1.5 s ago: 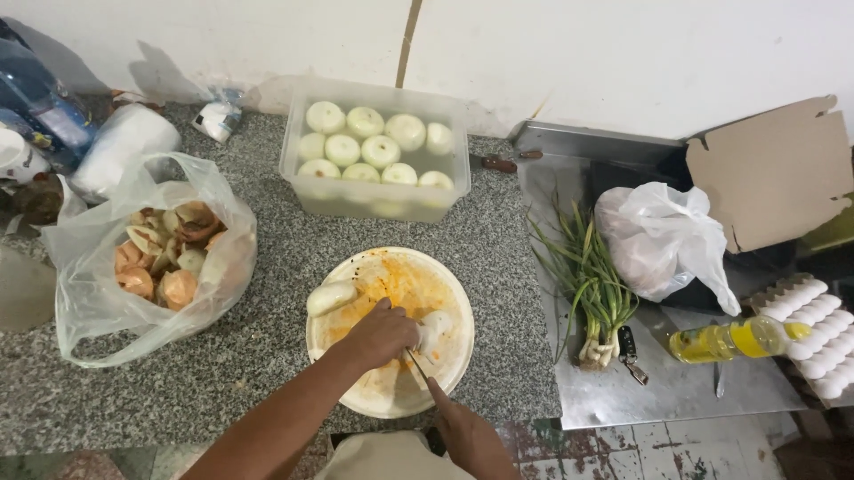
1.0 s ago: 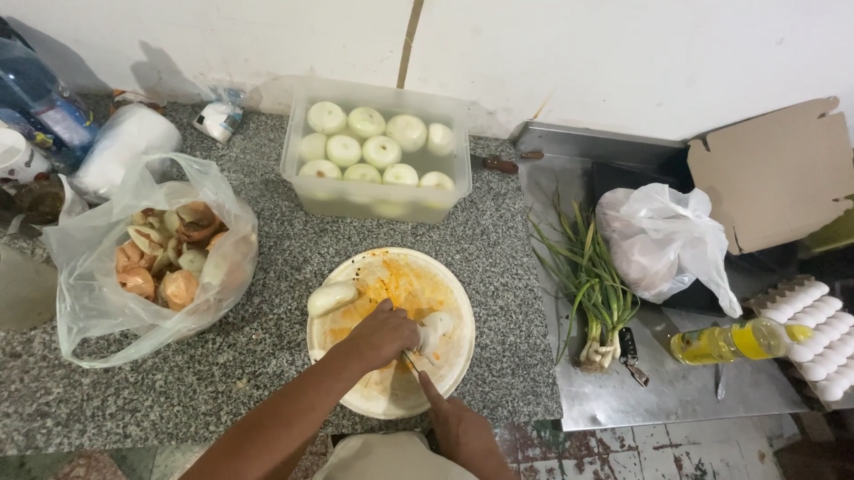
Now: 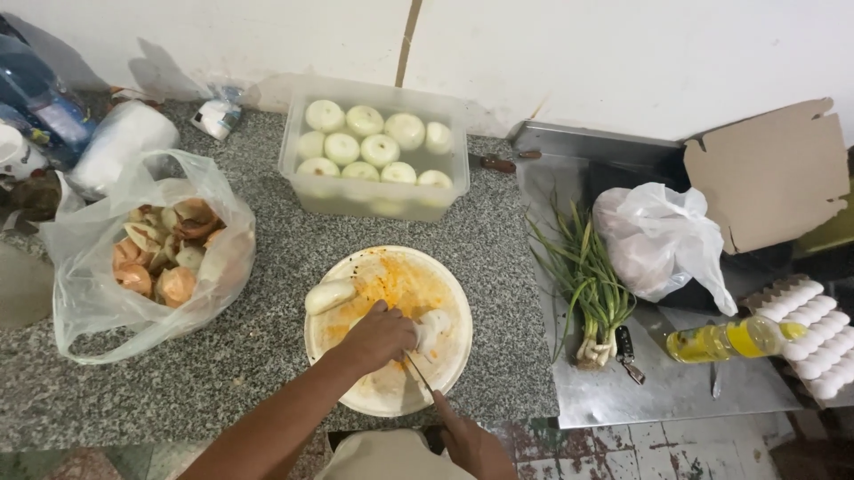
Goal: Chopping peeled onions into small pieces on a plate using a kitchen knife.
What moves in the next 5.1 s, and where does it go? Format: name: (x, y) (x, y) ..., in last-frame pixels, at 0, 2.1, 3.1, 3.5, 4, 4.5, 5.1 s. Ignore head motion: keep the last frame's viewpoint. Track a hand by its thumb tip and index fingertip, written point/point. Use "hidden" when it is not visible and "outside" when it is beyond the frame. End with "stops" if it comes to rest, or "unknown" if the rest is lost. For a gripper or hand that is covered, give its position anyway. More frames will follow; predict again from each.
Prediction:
kitchen knife: (423, 380) hidden (465, 316) (476, 322) (485, 332) (464, 363) (479, 328)
pile of onion slices: (431, 327) (430, 306) (414, 299) (407, 291) (407, 290) (407, 289) (414, 293)
left hand: (397, 356)/(405, 355) (411, 299)/(424, 287) (408, 328)/(412, 317) (392, 324)/(401, 321) (383, 309)/(392, 305) (392, 322)/(399, 319) (388, 293)/(399, 277)

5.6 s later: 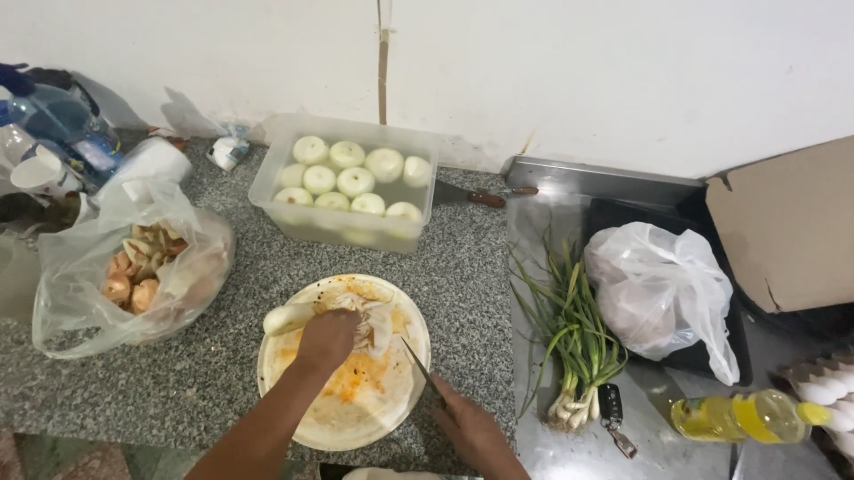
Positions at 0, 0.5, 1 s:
kitchen knife: (420, 367) (430, 361) (399, 371)
left hand: (343, 328)/(351, 329) (358, 324)/(369, 314) (344, 309)/(350, 305)
right hand: (430, 410)/(431, 371) (438, 405)/(441, 367) (411, 412)/(413, 378)

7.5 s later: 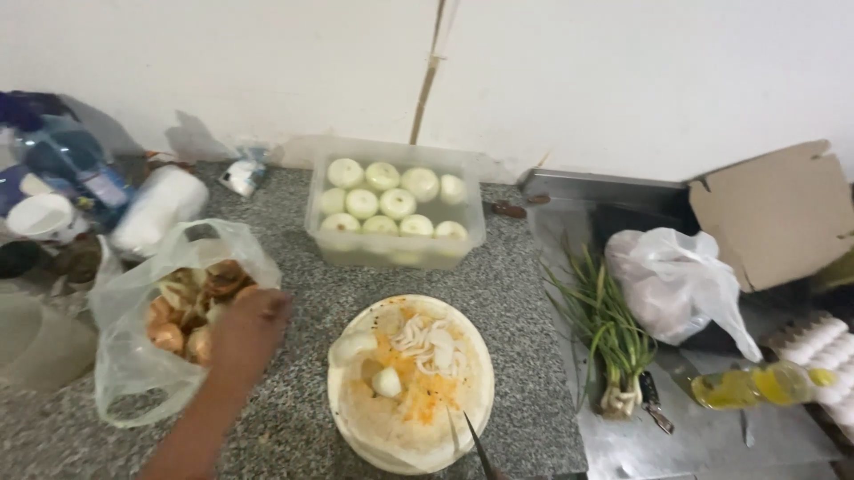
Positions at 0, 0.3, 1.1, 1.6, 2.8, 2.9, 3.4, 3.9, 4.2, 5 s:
kitchen knife: hidden hidden (477, 415) (451, 394) (440, 392) (440, 397) (445, 395) (454, 412) (444, 394) (456, 416)
small peeled onion piece: (387, 383) (387, 383) (419, 388) stops
left hand: (287, 310)/(289, 301) (219, 336)/(240, 318) (423, 397)/(416, 372) (426, 399)/(419, 381) stops

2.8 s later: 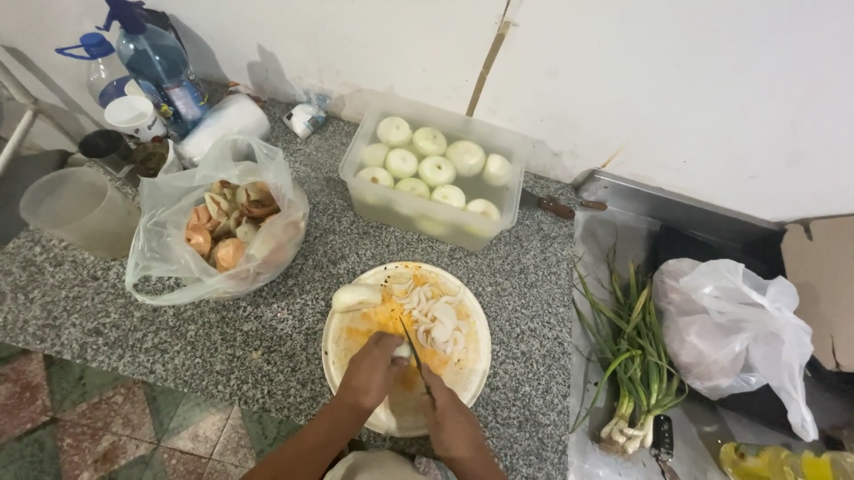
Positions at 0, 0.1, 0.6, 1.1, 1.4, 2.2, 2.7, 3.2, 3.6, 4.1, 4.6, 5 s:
kitchen knife: (416, 356) (416, 361) (420, 361) (426, 380) (418, 358) (425, 384) (420, 379) (413, 356) (420, 382) (413, 360) (415, 365) (412, 367)
left hand: (401, 360)/(403, 343) (403, 360)/(403, 343) (400, 360)/(404, 342) (400, 359)/(403, 346) (399, 358)/(404, 345) (399, 358)/(403, 345) (398, 358)/(403, 345) (399, 359)/(405, 349) (398, 359)/(400, 346) (398, 358)/(397, 359) stops
right hand: (428, 400)/(426, 367) (425, 401)/(422, 369) (430, 404)/(429, 370) (431, 412)/(430, 385) (428, 399)/(426, 367) (431, 415)/(430, 389) (426, 413)/(423, 386) (421, 401)/(421, 365) (427, 420)/(425, 391) (419, 399)/(420, 365) (423, 408)/(421, 375) (418, 403)/(418, 372)

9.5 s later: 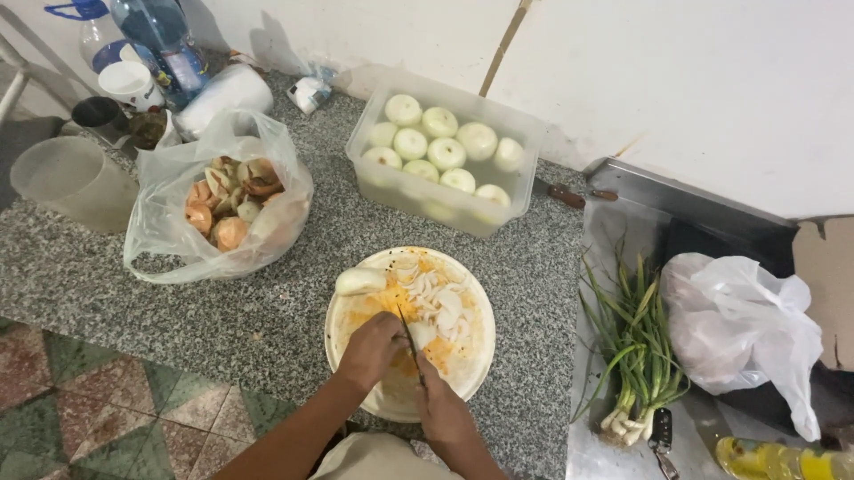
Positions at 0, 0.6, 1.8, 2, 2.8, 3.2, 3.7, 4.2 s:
kitchen knife: (412, 347) (419, 370) (418, 369) (418, 367) (417, 359) (414, 351) (410, 349) (423, 375)
right hand: (418, 389)/(420, 355) (428, 413)/(428, 379) (424, 409)/(423, 376) (427, 406)/(427, 374) (423, 398)/(425, 365) (420, 394)/(420, 360) (412, 381)/(415, 349) (434, 416)/(431, 386)

